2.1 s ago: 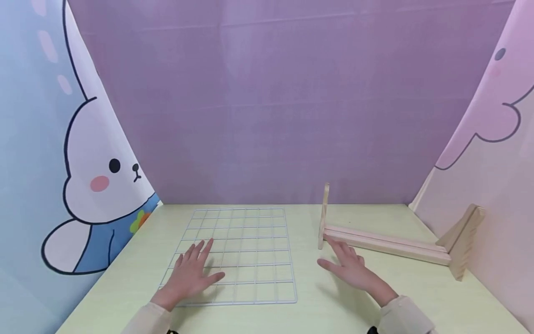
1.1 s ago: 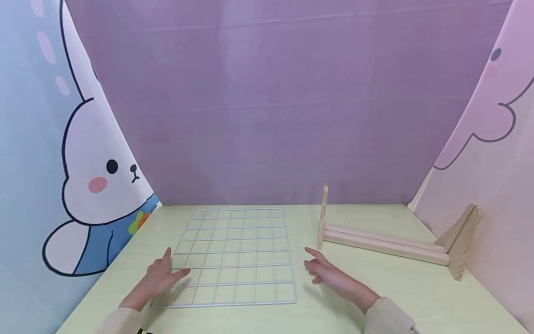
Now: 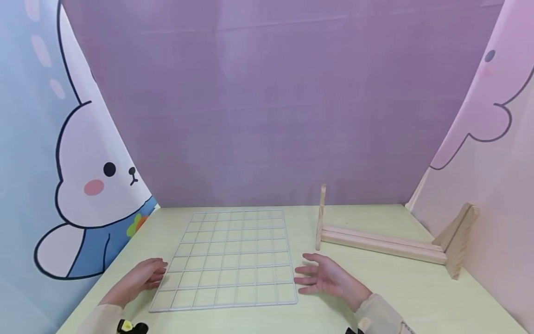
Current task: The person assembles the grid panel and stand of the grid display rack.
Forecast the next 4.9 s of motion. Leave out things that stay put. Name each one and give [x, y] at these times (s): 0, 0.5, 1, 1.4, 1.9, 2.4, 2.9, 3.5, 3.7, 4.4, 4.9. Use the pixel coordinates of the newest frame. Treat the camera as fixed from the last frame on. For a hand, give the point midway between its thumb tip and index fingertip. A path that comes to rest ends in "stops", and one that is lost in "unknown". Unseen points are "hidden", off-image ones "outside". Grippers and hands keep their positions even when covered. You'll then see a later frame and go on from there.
white wire grid panel: [230, 253] [231, 253] [238, 250] [239, 248] [242, 245] [243, 245] [244, 238] [242, 231] [242, 229] [244, 221] [245, 217]
left hand: [162, 263] [162, 270] [169, 273] [179, 266] [183, 259] [184, 260] [182, 256] [176, 253] [175, 251] [174, 245] [174, 243]
right hand: [303, 257] [303, 258] [302, 262] [302, 262] [303, 257] [302, 257] [305, 254] [304, 251] [303, 251] [304, 247] [308, 247]

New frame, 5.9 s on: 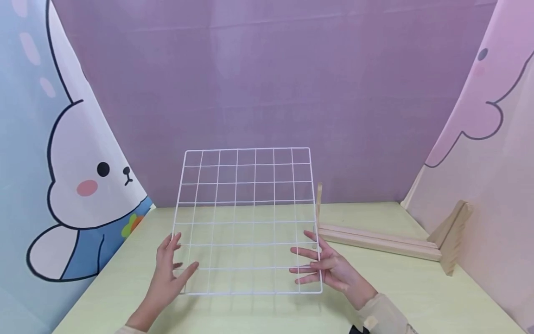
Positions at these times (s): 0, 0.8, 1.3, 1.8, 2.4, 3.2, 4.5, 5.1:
white wire grid panel: [245, 217] [250, 211] [247, 212] [244, 211] [241, 214] [240, 215] [236, 209] [234, 209]
left hand: [185, 248] [213, 249] [228, 236] [236, 233] [234, 231] [232, 233] [229, 233] [227, 233]
right hand: [306, 250] [309, 247] [307, 247] [305, 248] [303, 251] [301, 250] [318, 244] [349, 232]

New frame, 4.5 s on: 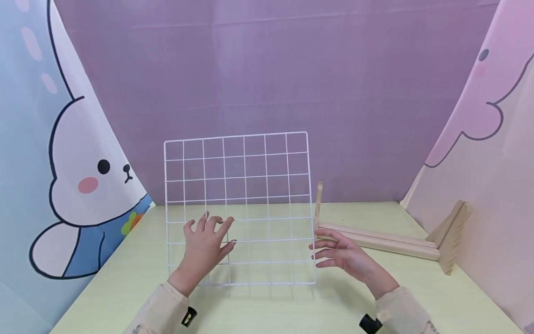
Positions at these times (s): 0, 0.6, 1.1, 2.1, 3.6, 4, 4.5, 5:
white wire grid panel: [238, 208] [236, 207] [233, 208] [226, 209] [220, 197] [218, 194] [216, 191] [219, 185]
wooden rack stand: [378, 240] [378, 240] [378, 240] [378, 240] [378, 240] [373, 240] [359, 242] [348, 243]
left hand: [231, 232] [229, 231] [226, 231] [220, 231] [217, 222] [217, 218] [217, 215] [219, 210]
right hand: [319, 243] [351, 230] [389, 226] [465, 241] [450, 246] [443, 247] [427, 246] [415, 247]

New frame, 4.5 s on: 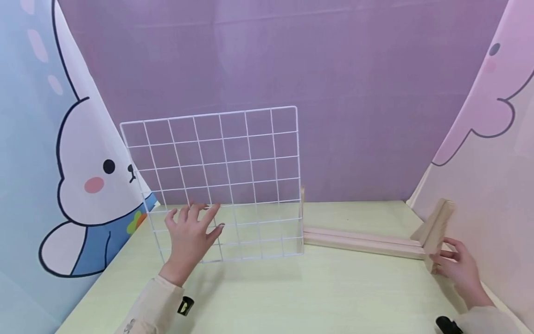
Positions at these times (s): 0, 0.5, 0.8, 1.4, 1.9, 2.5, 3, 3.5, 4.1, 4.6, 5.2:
white wire grid panel: [218, 190] [221, 184] [222, 182] [225, 178] [231, 174] [236, 165] [244, 159] [252, 153] [259, 149] [260, 142] [265, 136]
wooden rack stand: [363, 242] [352, 243] [341, 244] [323, 246] [309, 249] [295, 250] [288, 252] [285, 252] [278, 253] stops
left hand: [219, 214] [221, 210] [223, 208] [225, 205] [229, 201] [234, 194] [241, 187] [247, 182] [253, 179] [257, 172] [260, 165]
right hand: [435, 247] [422, 249] [410, 248] [390, 247] [376, 248] [360, 249] [354, 249] [350, 249] [344, 250] stops

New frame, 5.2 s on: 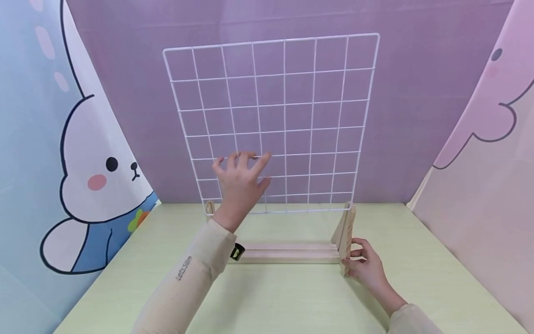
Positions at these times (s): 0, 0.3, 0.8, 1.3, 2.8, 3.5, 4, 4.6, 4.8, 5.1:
white wire grid panel: [274, 135] [274, 133] [278, 131] [281, 129] [280, 136] [277, 138] [278, 137] [281, 143] stops

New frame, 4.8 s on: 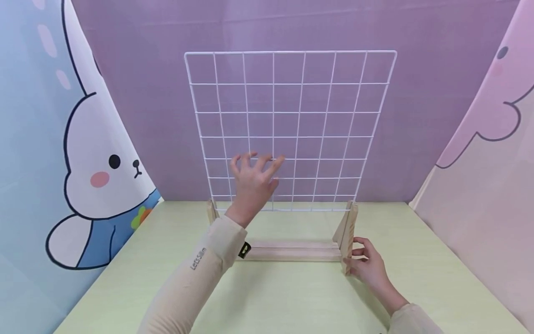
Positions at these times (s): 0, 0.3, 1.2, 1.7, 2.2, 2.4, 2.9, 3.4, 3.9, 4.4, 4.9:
white wire grid panel: [286, 140] [286, 138] [290, 138] [290, 143] [289, 156] [286, 159] [286, 165] [284, 174] [283, 183] [282, 190] [283, 192]
left hand: [279, 166] [280, 164] [282, 164] [281, 169] [279, 178] [278, 180] [278, 186] [278, 194] [277, 201] [276, 208] [276, 209]

